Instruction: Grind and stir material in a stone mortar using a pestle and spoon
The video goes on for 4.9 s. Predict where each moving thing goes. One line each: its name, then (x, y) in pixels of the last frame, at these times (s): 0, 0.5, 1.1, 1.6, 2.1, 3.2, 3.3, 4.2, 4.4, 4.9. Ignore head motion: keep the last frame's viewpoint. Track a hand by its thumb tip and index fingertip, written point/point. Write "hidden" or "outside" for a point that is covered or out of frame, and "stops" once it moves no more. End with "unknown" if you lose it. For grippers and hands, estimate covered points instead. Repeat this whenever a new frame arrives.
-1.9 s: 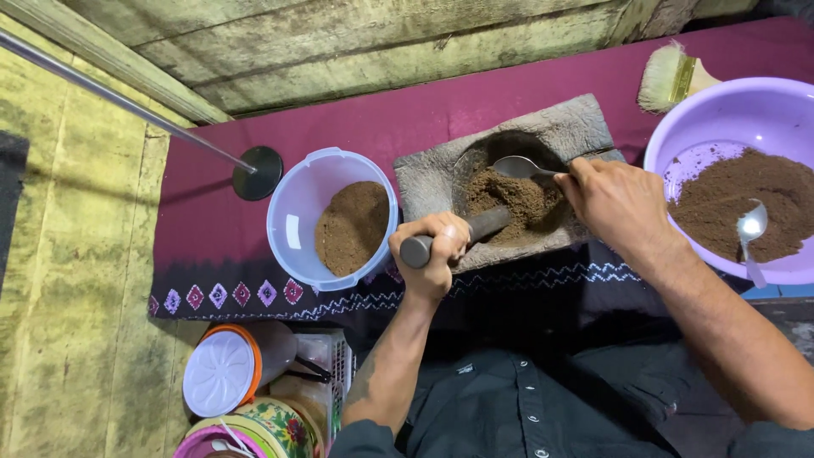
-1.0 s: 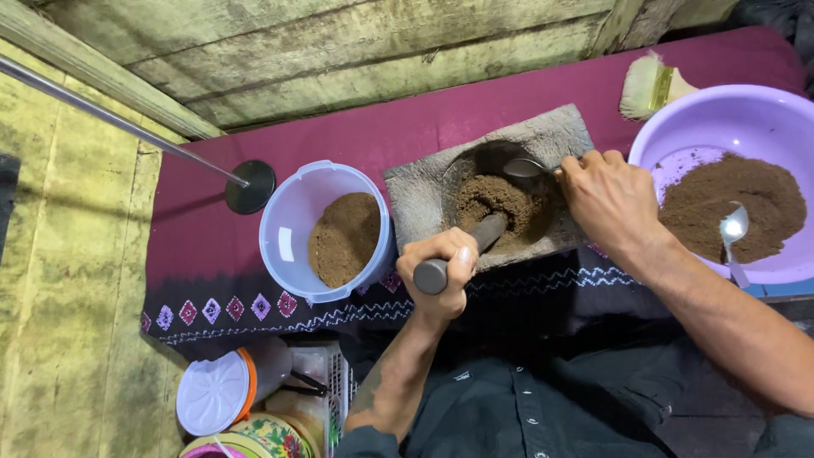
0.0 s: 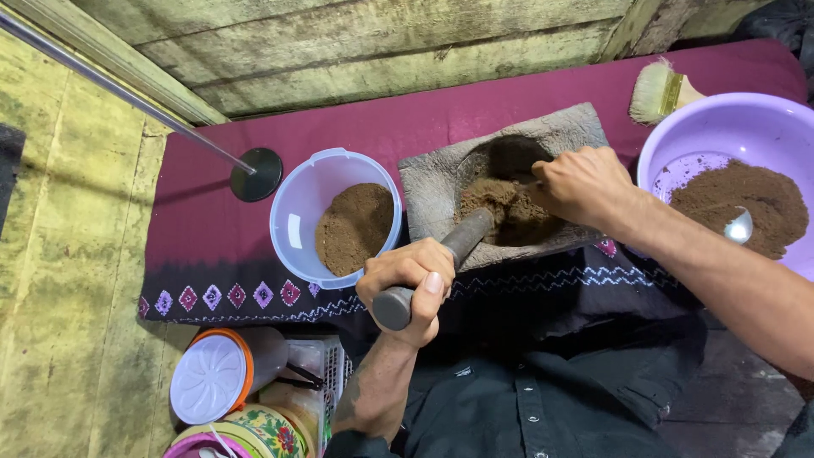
dark gray pestle: (448, 256) (458, 238) (473, 241) (484, 229) (470, 245) (447, 251) (444, 253) (436, 259) stops
metal stirring spoon: (535, 184) (545, 180) (545, 178) (542, 173) (544, 173) (539, 184) (538, 185) (534, 198) (545, 176) (504, 162)
left hand: (440, 268)/(435, 302) (464, 239)/(449, 277) (479, 241)/(461, 280) (482, 223)/(472, 260) (470, 280)/(461, 304) (439, 283)/(437, 306) (433, 293)/(431, 310) (425, 291)/(430, 317) stops
right hand: (544, 187)/(568, 197) (564, 184)/(578, 185) (558, 182)/(572, 183) (557, 179)/(575, 181) (552, 178)/(578, 183) (559, 167)/(571, 177) (538, 189)/(565, 202) (552, 209)/(574, 203) (580, 157)/(587, 167) (563, 134)/(540, 140)

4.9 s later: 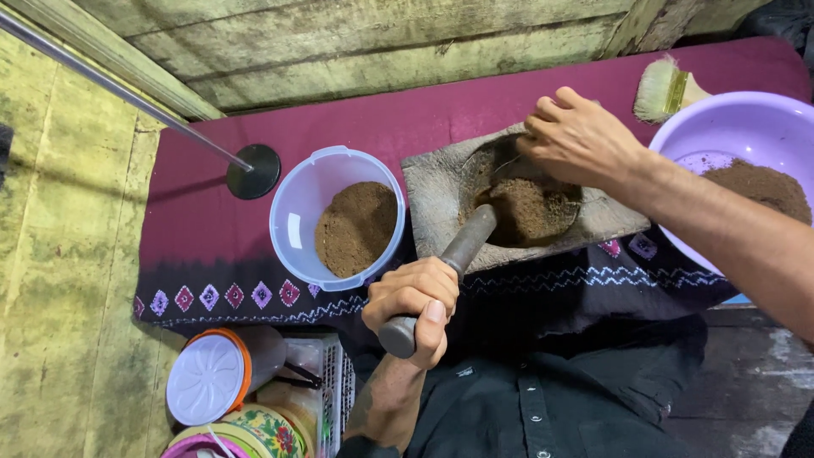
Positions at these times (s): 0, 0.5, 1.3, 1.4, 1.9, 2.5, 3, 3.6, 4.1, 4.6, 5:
dark gray pestle: (452, 262) (453, 265) (463, 258) (470, 251) (501, 235) (503, 241) (495, 240) (497, 222) (471, 251) stops
metal stirring spoon: (511, 163) (527, 165) (543, 182) (545, 180) (552, 172) (550, 170) (551, 170) (571, 169) (539, 171) (545, 188) (551, 178)
left hand: (442, 298)/(442, 324) (447, 301)/(445, 328) (460, 283)/(451, 314) (468, 267)/(457, 302) (516, 236)/(500, 268) (520, 243)/(500, 268) (504, 236)/(489, 271) (512, 214)/(495, 245) (470, 263)/(456, 301) (468, 270)/(454, 302) (473, 265)/(456, 305)
right hand: (573, 135)/(549, 141) (562, 153)/(566, 149) (568, 191)/(572, 178) (572, 187)/(581, 184) (570, 177)/(589, 187) (573, 177)/(588, 186) (573, 176)/(586, 182) (590, 176)/(603, 180) (584, 157)/(561, 150) (557, 204)/(580, 194) (569, 183)/(589, 185)

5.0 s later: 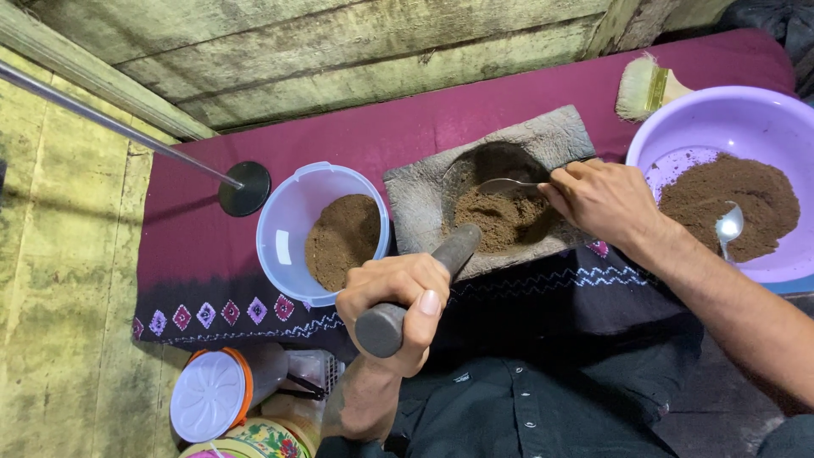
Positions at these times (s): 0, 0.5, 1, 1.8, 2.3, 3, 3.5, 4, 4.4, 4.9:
dark gray pestle: (435, 271) (470, 244) (483, 248) (506, 243) (453, 266) (427, 279) stops
metal stirring spoon: (530, 186) (533, 177) (534, 177) (533, 173) (536, 164) (534, 203) (532, 232) (500, 192) (503, 181) (506, 166)
left hand: (437, 286)/(426, 324) (482, 237)/(468, 272) (507, 263)/(489, 276) (541, 257)/(526, 284) (457, 286)/(450, 314) (428, 306)/(424, 333) (421, 303)/(418, 332) stops
right hand: (549, 189)/(569, 191) (553, 184)/(574, 188) (554, 184)/(571, 188) (557, 181)/(572, 184) (563, 174)/(568, 170) (530, 205)/(550, 208) (547, 196)/(566, 208) (527, 193)/(541, 213) (499, 207)/(534, 211) (528, 156)/(517, 153)

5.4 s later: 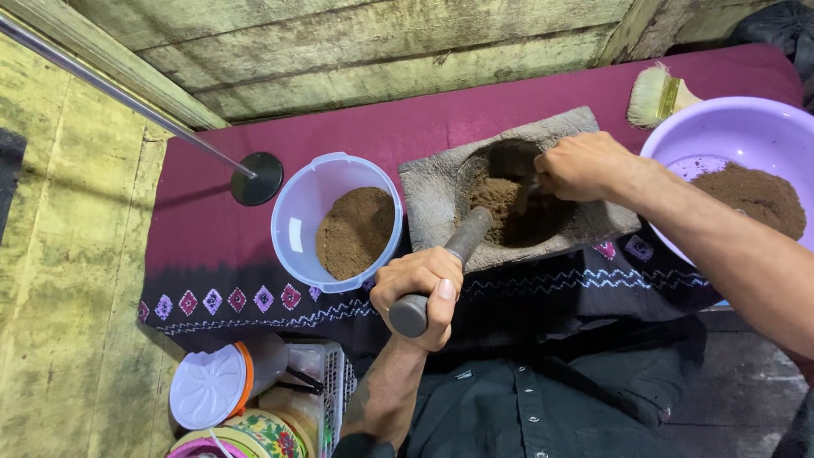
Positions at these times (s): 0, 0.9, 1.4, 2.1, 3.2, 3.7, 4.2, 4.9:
dark gray pestle: (453, 257) (483, 231) (502, 232) (488, 234) (469, 248) (468, 248) (493, 232) (512, 234)
metal stirring spoon: (532, 186) (558, 170) (557, 172) (556, 168) hidden (546, 189) (550, 173) (551, 170)
left hand: (452, 277)/(446, 308) (489, 230)/(473, 262) (510, 229)/(497, 262) (496, 251)/(484, 282) (476, 272)/(462, 304) (476, 276)/(460, 305) (510, 229)/(494, 261) (534, 234)/(520, 261)
right hand: (560, 190)/(562, 181) (582, 180)/(590, 184) (581, 178)/(588, 186) (576, 175)/(588, 177) (551, 203)/(560, 209) (563, 195)/(573, 189) (575, 179)/(586, 187) (573, 177)/(585, 185)

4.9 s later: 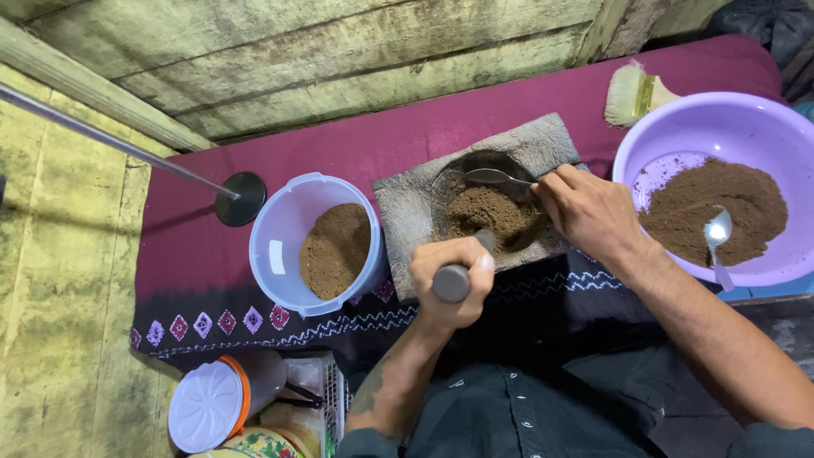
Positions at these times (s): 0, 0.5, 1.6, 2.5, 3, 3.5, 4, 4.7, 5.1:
dark gray pestle: (471, 257) (499, 247) (417, 277) (399, 279) (449, 252) (465, 239) (440, 259) (426, 277) (398, 296)
metal stirring spoon: (519, 181) (520, 181) (486, 204) (521, 192) (521, 183) (520, 181) (524, 181) (493, 197) (499, 201)
left hand: (492, 257)/(481, 283) (528, 263)/(511, 286) (425, 302)/(420, 331) (419, 302)/(408, 330) (459, 250)/(445, 282) (485, 244)/(471, 274) (455, 280)/(443, 318) (445, 298)/(435, 328) (419, 314)/(416, 340)
right hand: (541, 187)/(553, 194) (542, 186)/(552, 194) (529, 192)/(505, 190) (539, 200)/(548, 189) (541, 188)/(557, 194) (543, 188)/(556, 195) (542, 184)/(559, 196) (511, 192)/(513, 192) (543, 200)/(533, 189)

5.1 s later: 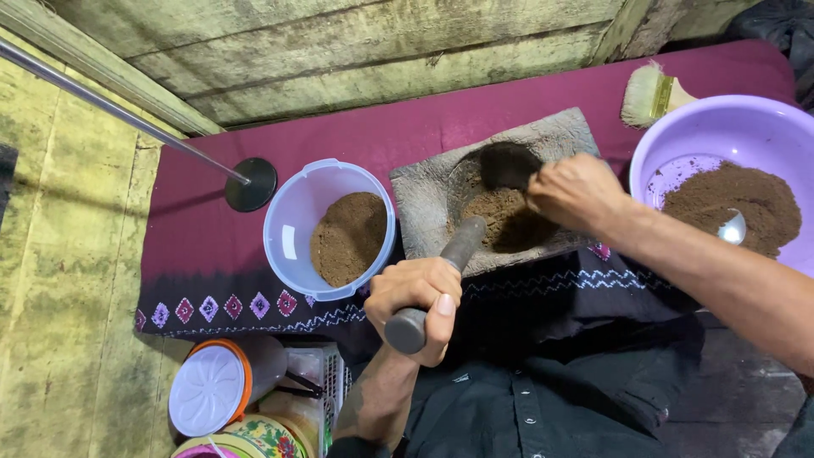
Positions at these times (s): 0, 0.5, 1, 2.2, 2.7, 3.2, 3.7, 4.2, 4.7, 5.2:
dark gray pestle: (448, 267) (440, 260) (474, 227) (501, 246) (489, 253) (485, 249) (554, 223) (609, 248) (625, 244) (622, 249)
metal stirring spoon: (518, 195) (526, 201) (536, 179) (530, 187) (481, 191) (463, 198) (458, 213) (447, 194) (444, 189) (455, 201)
left hand: (452, 294)/(444, 322) (449, 292)/(441, 324) (485, 262)/(468, 294) (527, 270)/(518, 264) (481, 264)/(495, 218) (452, 225)/(477, 203) (458, 180)/(461, 136) (459, 184)/(457, 183) (445, 185)/(430, 198) (462, 198)/(465, 191)
right hand: (561, 197)/(551, 185) (542, 199)/(549, 203) (554, 184)/(569, 194) (555, 205)/(556, 199) (494, 190)/(491, 181) (502, 318)/(489, 227) (583, 203)/(590, 219) (687, 283)/(665, 295) (704, 281)/(682, 291) (692, 284)/(681, 301)

